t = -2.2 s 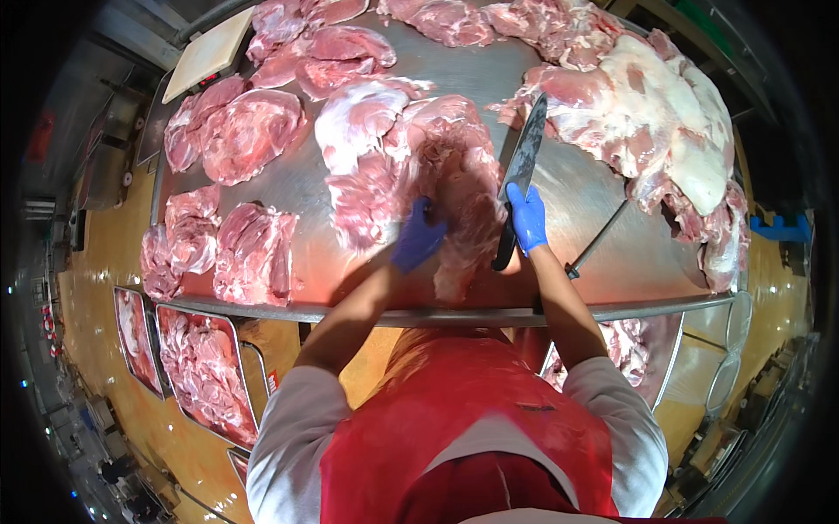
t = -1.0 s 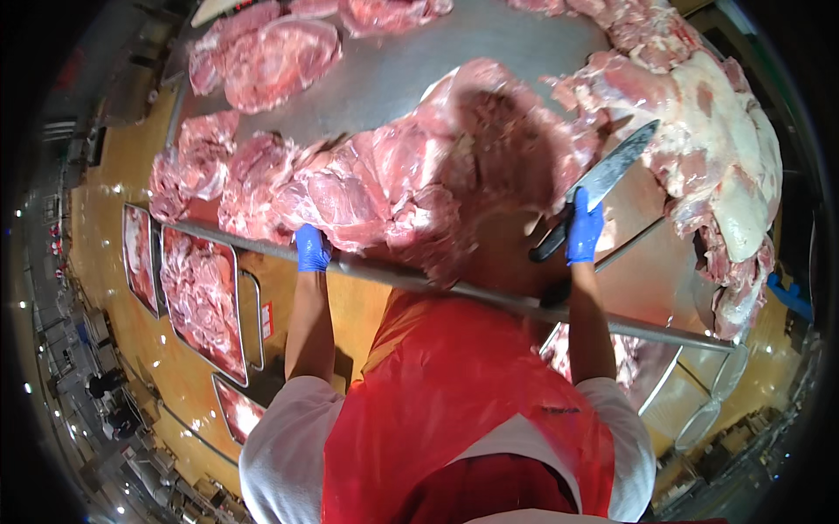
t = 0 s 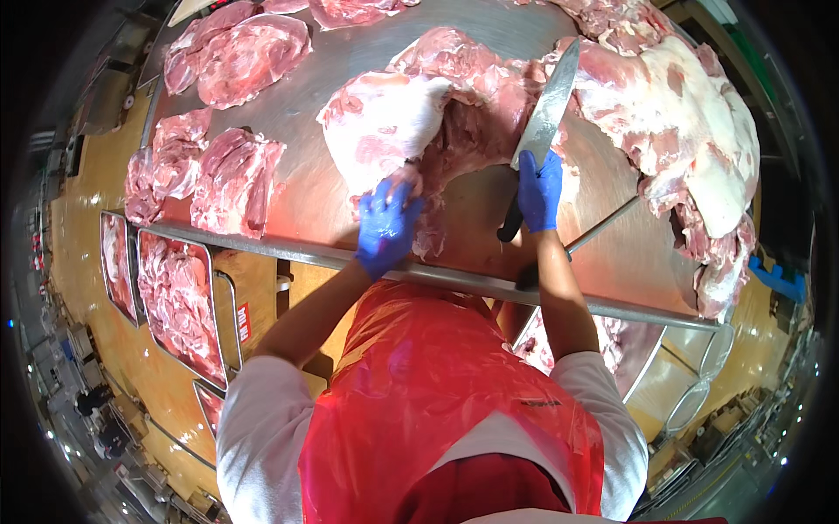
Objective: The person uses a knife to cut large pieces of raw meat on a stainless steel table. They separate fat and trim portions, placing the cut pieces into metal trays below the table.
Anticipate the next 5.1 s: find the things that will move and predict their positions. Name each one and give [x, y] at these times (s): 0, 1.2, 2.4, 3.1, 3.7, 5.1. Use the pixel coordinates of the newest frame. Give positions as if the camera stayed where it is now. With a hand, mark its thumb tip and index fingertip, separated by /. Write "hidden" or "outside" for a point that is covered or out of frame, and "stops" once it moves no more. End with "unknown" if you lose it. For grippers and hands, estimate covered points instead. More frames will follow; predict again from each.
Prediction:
black-handled butcher knife: [537, 141] [483, 66] [550, 112] [466, 138] [457, 232] [479, 171]
large boneless pork slab: [439, 124] [419, 98] [426, 100] [431, 104] [404, 104] [415, 108]
left hand: [417, 205]/[418, 199] [385, 108]/[374, 83] [416, 120]/[407, 102] [436, 146]/[434, 137] [372, 85]/[362, 86] [376, 81]/[358, 51]
right hand: [519, 153]/[523, 146] [476, 71]/[483, 75] [540, 113]/[546, 122] [463, 193]/[479, 156] [460, 260]/[477, 223] [474, 206]/[500, 169]

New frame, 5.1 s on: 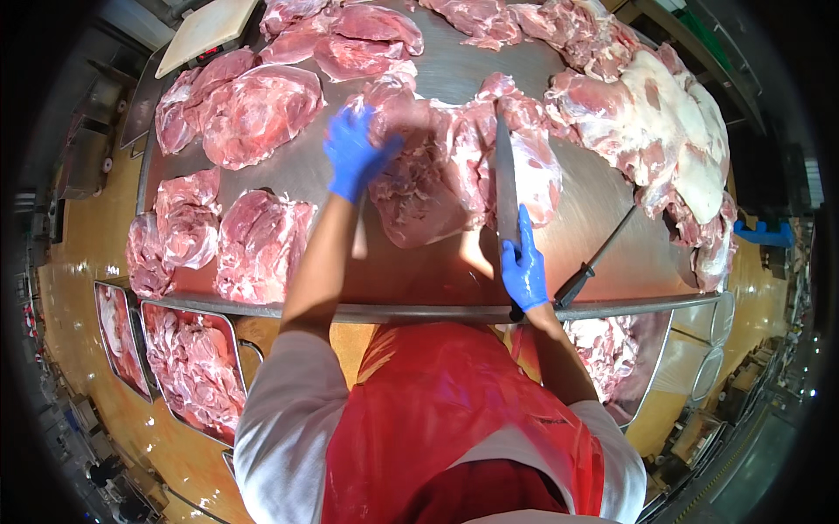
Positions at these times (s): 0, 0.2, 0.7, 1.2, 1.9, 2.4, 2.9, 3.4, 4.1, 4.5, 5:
black-handled butcher knife: [507, 212] [507, 211] [512, 196] [485, 180] [399, 253] [399, 137] [379, 138] [344, 248] [516, 232] [488, 198] [502, 202]
large boneless pork slab: [446, 164] [429, 156] [455, 174] [438, 187] [438, 191] [442, 228] [442, 228] [442, 228] [442, 228] [455, 188] [477, 177]
long pork trimming: hidden hidden hidden hidden [364, 209] [364, 183] [383, 145] [634, 186] hidden hidden hidden
left hand: [391, 138]/[368, 109] [358, 112]/[355, 108] [424, 209]/[429, 197] [377, 220]/[352, 202] [365, 226]/[358, 221] [413, 200]/[403, 192] [441, 140]/[424, 134] [720, 256]/[713, 235] [366, 165]/[360, 157] [441, 150]/[440, 141] [436, 216]/[436, 193]
right hand: [508, 244]/[526, 207] [508, 245]/[525, 208] [499, 219]/[522, 190] [486, 202]/[500, 168] [404, 268]/[404, 229] [371, 227]/[385, 211] [361, 185]/[373, 173] [352, 266]/[364, 222] [504, 261]/[511, 248] [471, 216]/[479, 206] [507, 234]/[515, 199]

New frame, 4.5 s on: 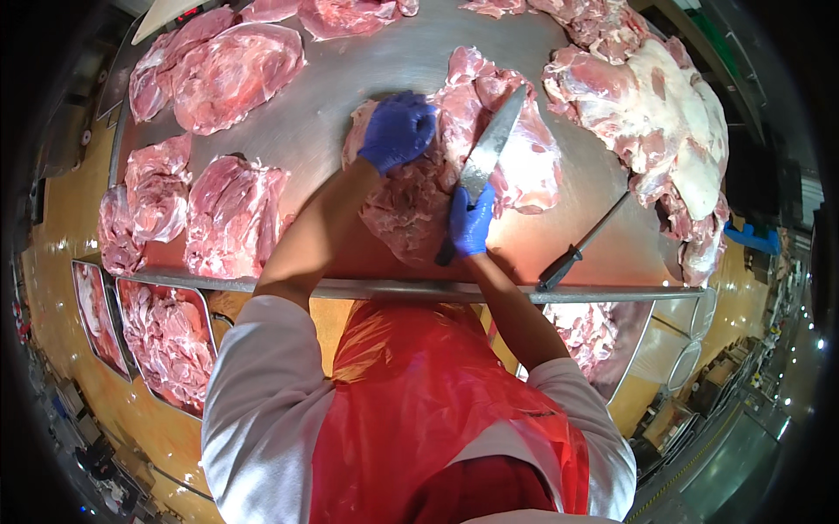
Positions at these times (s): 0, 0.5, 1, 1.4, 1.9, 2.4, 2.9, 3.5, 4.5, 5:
black-handled butcher knife: [478, 170] [494, 176] [460, 145] [472, 203] [463, 169] [417, 86] [463, 227] [432, 191] [561, 156] [473, 110]
large boneless pork slab: [446, 157] [474, 148] [441, 135] [447, 140] [463, 138] [416, 156] [326, 185] [331, 198] stops
round pork cut with white membrane: hidden hidden hidden hidden hidden [459, 119] [459, 119] [459, 119] [462, 131] [498, 135]
left hand: [432, 115]/[431, 106] [421, 185]/[423, 161] [437, 214]/[442, 169] [435, 220]/[435, 174] [435, 187]/[438, 163] [396, 207]/[411, 177] [348, 253]/[355, 240] [351, 205]/[352, 179] [443, 153]/[433, 128] [455, 166]/[443, 147]
right hand: [459, 187]/[469, 177] [496, 211]/[508, 175] [450, 164]/[461, 116] [481, 238]/[475, 196] [465, 213]/[469, 176] [417, 129]/[432, 92] [471, 235]/[466, 202] [437, 195]/[429, 199] [548, 174]/[547, 176] [484, 145]/[493, 99]

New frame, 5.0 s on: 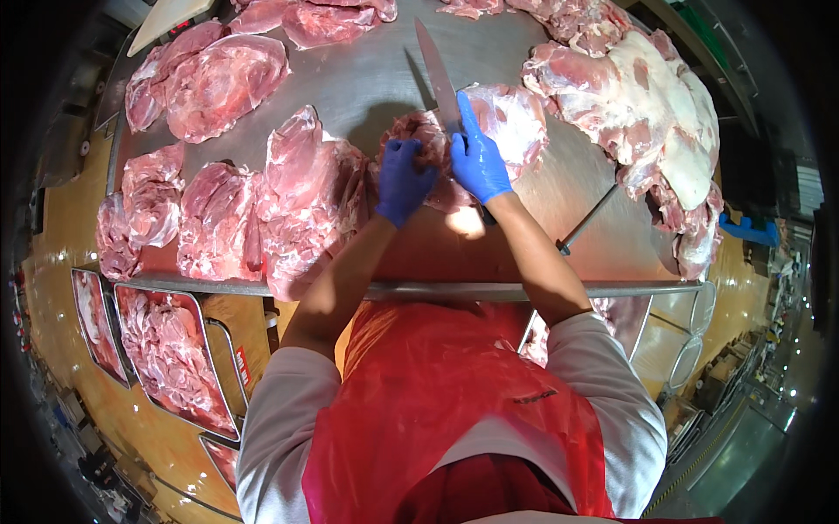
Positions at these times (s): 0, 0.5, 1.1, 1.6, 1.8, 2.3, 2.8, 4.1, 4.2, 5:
black-handled butcher knife: [448, 110] [442, 139] [511, 237] [484, 179] [445, 114] [485, 244] [460, 155] [330, 177] [297, 220] [484, 169]
round pork cut with white membrane: [485, 138] [472, 138] [462, 127] [464, 131] [481, 131] [475, 141] [467, 129] [497, 204] [497, 204] [424, 164]
red pork trimming: hidden hidden hidden hidden hidden hidden hidden [600, 142] [669, 214] hidden
left hand: [436, 167]/[422, 149] [433, 167]/[417, 150] [399, 151]/[392, 150] [418, 192]/[419, 165] [420, 147]/[414, 115] [413, 127]/[407, 102] [419, 178]/[427, 170] [645, 163]/[652, 138] [655, 244]/[663, 226] [411, 131]/[425, 134]
right hand: [462, 144]/[467, 98] [460, 189]/[452, 150] [539, 276]/[529, 239] [482, 205]/[492, 165] [449, 134]/[457, 96] [508, 293]/[503, 250] [467, 191]/[478, 153] [336, 209]/[330, 167] [318, 232]/[310, 190] [485, 176]/[477, 162]

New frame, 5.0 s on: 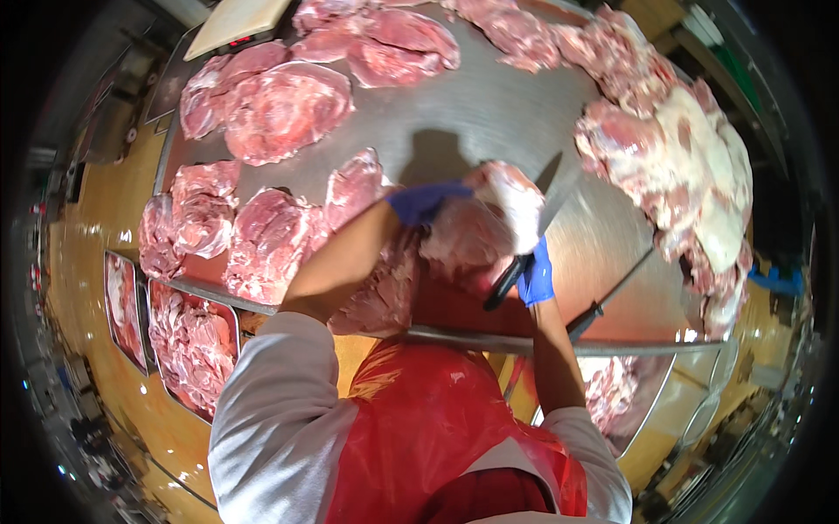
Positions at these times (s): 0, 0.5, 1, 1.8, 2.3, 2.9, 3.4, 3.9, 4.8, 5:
black-handled butcher knife: [537, 229] [425, 98] [386, 135] [538, 233] [577, 267] [560, 210] [606, 233] [619, 225] [579, 238] [563, 261]
large boneless pork slab: [376, 262] [376, 262] [376, 262] [473, 235] [511, 233] [510, 260] [544, 236] [547, 237] [522, 228] [508, 225]
round pork cut with white membrane: [485, 223] [345, 95] [314, 153] [321, 159] stops
left hand: [475, 187]/[486, 189] [312, 85]/[320, 67] [301, 147]/[279, 128] [477, 281]/[468, 248] [499, 173]/[497, 162] [480, 265]/[490, 248] [509, 192]/[505, 192] [485, 250]/[467, 223] [492, 232]/[470, 203] [501, 175]/[505, 157]
right hand: [537, 236]/[531, 221] [421, 78]/[406, 73] [369, 128]/[362, 130] [539, 236]/[532, 227] [561, 269]/[561, 264] [558, 215]/[556, 215] [602, 241]/[599, 240] [617, 225]/[610, 219] [574, 239]/[570, 239] [560, 265]/[555, 265]

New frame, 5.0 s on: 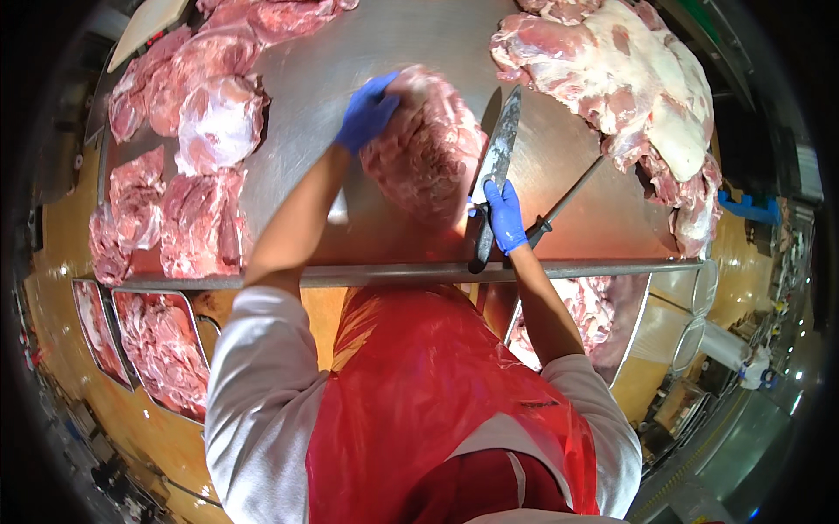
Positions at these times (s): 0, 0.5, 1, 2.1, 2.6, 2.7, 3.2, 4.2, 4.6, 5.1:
black-handled butcher knife: [494, 177] [534, 92] [498, 80] [443, 233] [406, 152] [395, 114] [442, 222] [381, 238] [426, 168] [502, 147]
large boneless pork slab: [423, 147] [427, 136] [415, 120] [429, 124] [433, 120] [441, 121] [430, 141] [430, 141] [430, 141] [421, 158]
small pork trimming: hidden hidden hidden hidden hidden hidden hidden [384, 32] [687, 215] hidden
left hand: [406, 96]/[410, 79] [341, 195]/[333, 183] [383, 152]/[364, 130] [389, 171]/[381, 152] [379, 154]/[372, 153] [384, 154]/[376, 154] [367, 131]/[359, 128] [375, 20]/[371, 16] [699, 282]/[714, 271] [373, 207]/[355, 174]
right hand: [491, 181]/[486, 183] [528, 96]/[525, 91] [494, 82]/[494, 80] [471, 276]/[458, 238] [415, 179]/[424, 136] [401, 154]/[407, 112] [448, 259]/[456, 213] [390, 235]/[384, 192] [441, 217]/[438, 196] [496, 161]/[492, 156]

